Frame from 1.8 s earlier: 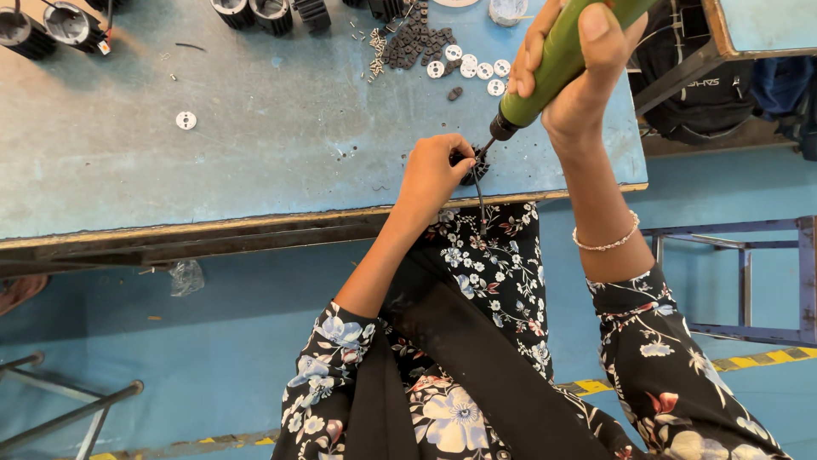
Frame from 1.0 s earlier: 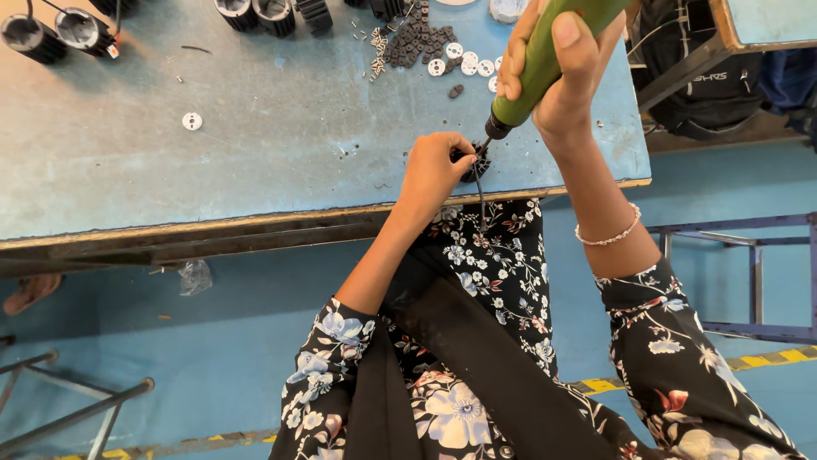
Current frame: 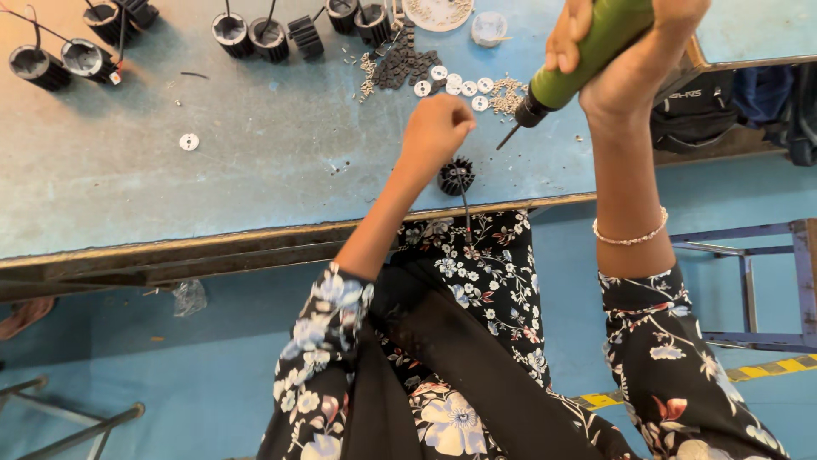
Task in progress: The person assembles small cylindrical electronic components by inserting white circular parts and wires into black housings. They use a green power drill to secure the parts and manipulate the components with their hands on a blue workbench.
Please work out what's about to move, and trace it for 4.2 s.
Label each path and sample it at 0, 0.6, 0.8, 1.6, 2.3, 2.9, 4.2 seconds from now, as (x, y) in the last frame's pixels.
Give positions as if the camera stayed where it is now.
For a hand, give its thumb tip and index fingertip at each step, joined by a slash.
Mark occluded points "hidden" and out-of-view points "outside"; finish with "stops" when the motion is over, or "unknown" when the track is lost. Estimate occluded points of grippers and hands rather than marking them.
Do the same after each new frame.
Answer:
green power screwdriver: (590, 46) (659, 46) (654, 44) (585, 47) (558, 61) (544, 66) (547, 64)
left hand: (472, 130)/(469, 126) (501, 115)/(499, 110) (494, 110)/(490, 105) (475, 159)/(462, 154) (455, 166)/(453, 161) (433, 195)/(452, 167) (469, 190)/(457, 153)
right hand: outside/(594, 36) (716, 14)/(651, 17) (724, 21)/(649, 25) (708, 19)/(596, 35) (606, 46)/(541, 54) (551, 53)/(524, 55) (554, 43)/(526, 50)

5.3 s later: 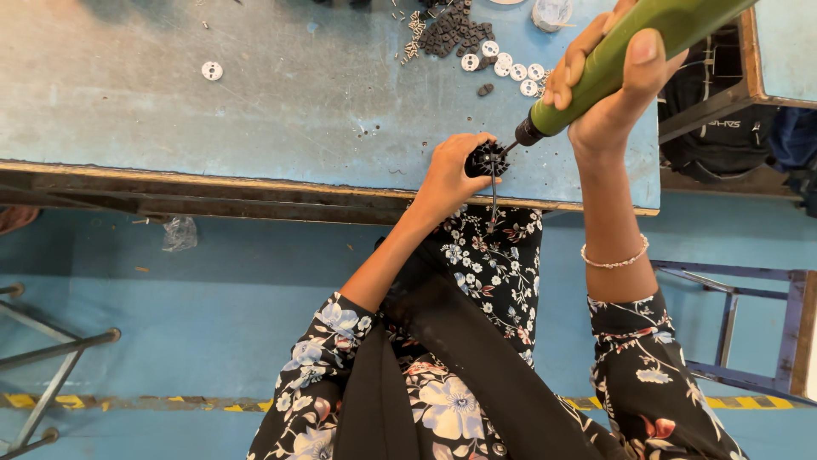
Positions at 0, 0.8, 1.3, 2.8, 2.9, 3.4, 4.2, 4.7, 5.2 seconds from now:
green power screwdriver: (615, 61) (592, 60) (597, 53) outside stops
black finned housing with wire: (488, 161) (486, 162) (488, 163) (43, 62) stops
black finned housing with wire: hidden hidden hidden outside outside (337, 107) (492, 244) stops
left hand: (498, 181)/(492, 140) (498, 183)/(493, 141) (499, 181)/(495, 139) (274, 10)/outside outside (312, 81)/(335, 74) (489, 230)/(509, 205) (505, 242)/(513, 214) (516, 250)/(529, 238)
right hand: (645, 38)/(607, 49) (627, 35)/(590, 46) (643, 53)/(577, 40) (569, 143)/(590, 132) (573, 145)/(593, 134) (472, 208)/(475, 196) (509, 253)/(525, 253) (535, 276)/(532, 265) (512, 273)/(489, 271)

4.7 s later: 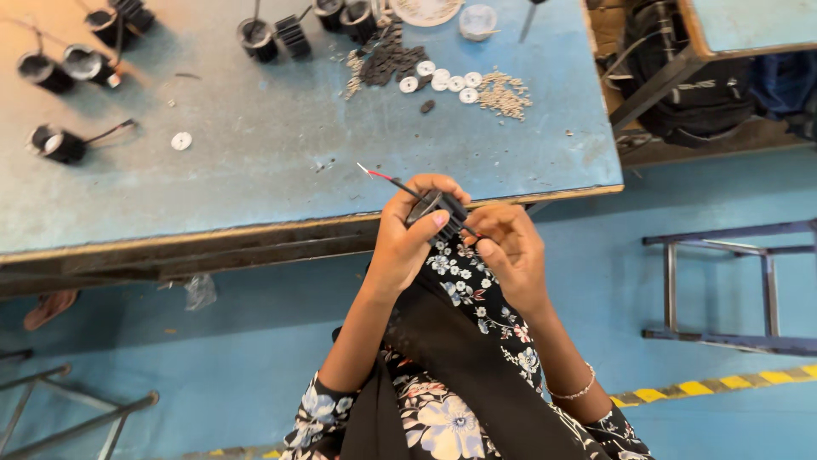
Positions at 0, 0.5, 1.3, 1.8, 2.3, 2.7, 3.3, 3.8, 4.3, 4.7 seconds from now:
black finned housing with wire: (437, 215) (445, 217) (459, 235) (458, 230) (454, 220) (442, 177) (429, 176) (431, 172) (435, 171) (438, 169)
left hand: (442, 213)/(447, 187) (460, 220)/(468, 206) (476, 261)/(479, 196) (474, 259)/(473, 185) (469, 257)/(472, 176) (448, 209)/(451, 145) (425, 173)/(408, 149) (426, 174)/(417, 160) (429, 174)/(428, 168) (435, 170)/(426, 154)
right hand: (480, 239)/(479, 230) (476, 245)/(458, 248) (482, 242)/(467, 225) (471, 221)/(472, 213) (469, 220)/(465, 210) (447, 172)/(450, 166) (437, 174)/(430, 158) (439, 164)/(440, 153) (449, 163)/(443, 155) (449, 158)/(449, 152)

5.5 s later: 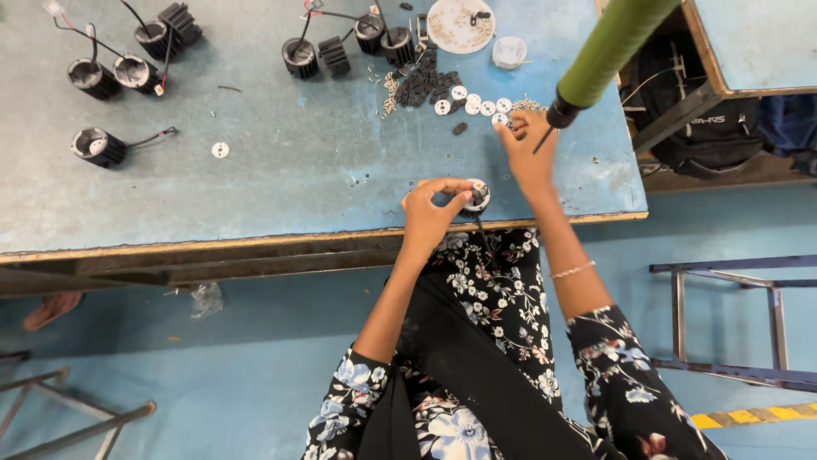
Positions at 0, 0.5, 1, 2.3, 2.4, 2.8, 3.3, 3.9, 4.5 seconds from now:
white circular disc: (500, 120) (492, 140) (478, 186) (471, 187) stops
left hand: (468, 197)/(467, 185) (466, 190)/(467, 180) (465, 191)/(467, 182) (466, 192)/(463, 184) (466, 192)/(462, 185) (463, 189)/(459, 182) (465, 190)/(462, 184) (459, 191)/(445, 164) (463, 192)/(451, 173)
right hand: (497, 129)/(510, 119) (492, 150)/(498, 136) (480, 194)/(479, 176) (475, 193)/(475, 186) (476, 194)/(475, 187) (477, 191)/(475, 187) (474, 191)/(476, 189) (482, 198)/(473, 190) (476, 190)/(474, 183)

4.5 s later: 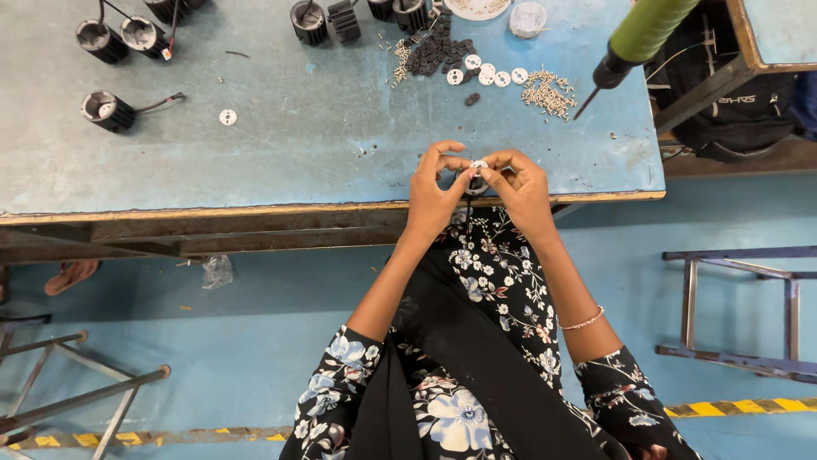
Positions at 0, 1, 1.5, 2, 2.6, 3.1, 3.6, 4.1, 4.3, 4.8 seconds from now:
black finned housing with wire: (475, 183) (481, 172) (482, 174) (485, 169) stops
white circular disc: (479, 166) (485, 159) (484, 162) (487, 158) (488, 155) (488, 153) (482, 150) stops
thin paste applicator stick: (537, 29) hidden hidden (552, 29) (556, 13) (554, 18) (559, 14) (564, 10) (553, 31) (514, 139)
left hand: (472, 173)/(460, 152) (476, 164)/(474, 153) (477, 167)/(474, 157) (479, 163)/(475, 153) (480, 159)/(478, 149) (479, 159)/(477, 148) (475, 156)/(474, 147) (474, 156)/(474, 146) (474, 151)/(473, 142) (475, 149)/(476, 142)
right hand: (486, 170)/(484, 164) (485, 172)/(484, 146) (527, 121)/(522, 113) (556, 33)/(557, 28) (571, 16)/(563, 11) (569, 13)/(568, 13) (576, 14)/(571, 19) (581, 12)/(580, 12) (569, 33)/(565, 33) (543, 143)/(541, 137)

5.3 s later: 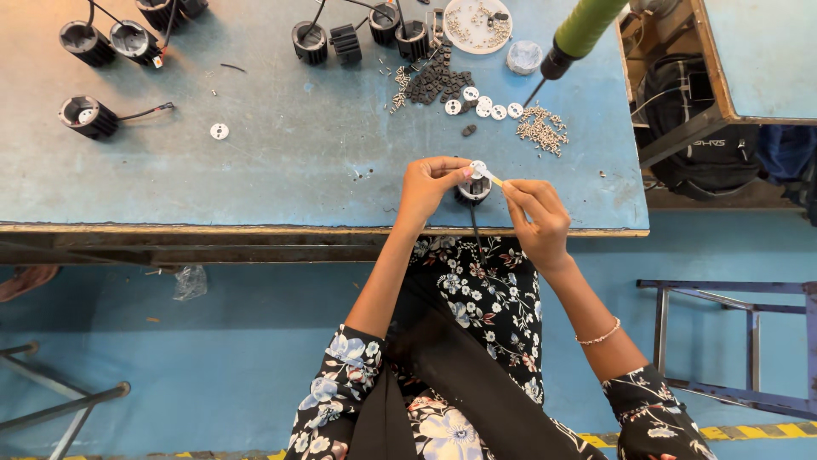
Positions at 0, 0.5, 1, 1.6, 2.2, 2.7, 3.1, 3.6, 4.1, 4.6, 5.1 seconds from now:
thin paste applicator stick: (494, 179) (493, 183) (491, 181) (495, 171) (492, 167) (489, 183) (491, 177) (494, 168) (493, 182) (487, 186) (502, 146)
right hand: (506, 193)/(506, 182) (506, 203)/(500, 189) (506, 204)/(496, 189) (512, 183)/(506, 173) (507, 173)/(504, 163) (504, 203)/(497, 193) (507, 190)/(505, 178) (508, 174)/(506, 166) (503, 198)/(500, 191) (496, 204)/(494, 197) (524, 157)/(522, 151)

